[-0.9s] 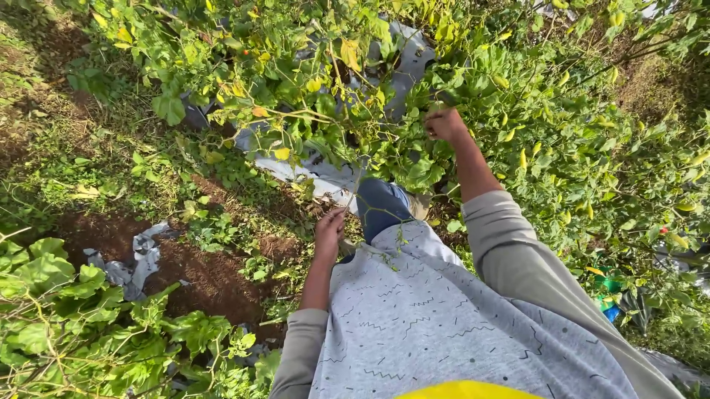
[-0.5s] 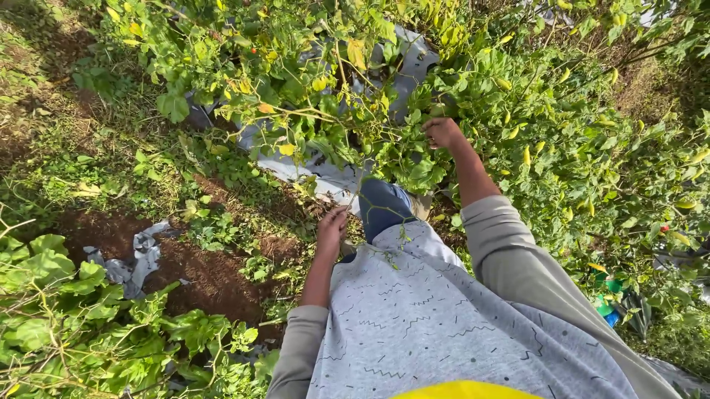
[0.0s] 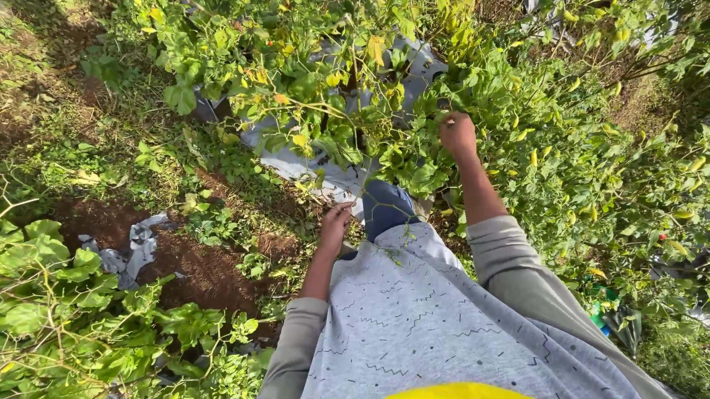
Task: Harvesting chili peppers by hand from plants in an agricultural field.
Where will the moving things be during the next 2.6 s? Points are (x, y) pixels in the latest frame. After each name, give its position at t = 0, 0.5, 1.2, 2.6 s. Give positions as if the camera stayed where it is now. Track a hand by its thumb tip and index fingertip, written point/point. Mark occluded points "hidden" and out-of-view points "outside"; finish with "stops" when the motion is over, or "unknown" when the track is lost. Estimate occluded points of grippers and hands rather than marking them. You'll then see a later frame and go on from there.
right hand: (440, 129)/(437, 123) (402, 143)/(400, 137) (434, 125)/(435, 120) (405, 170)/(402, 162)

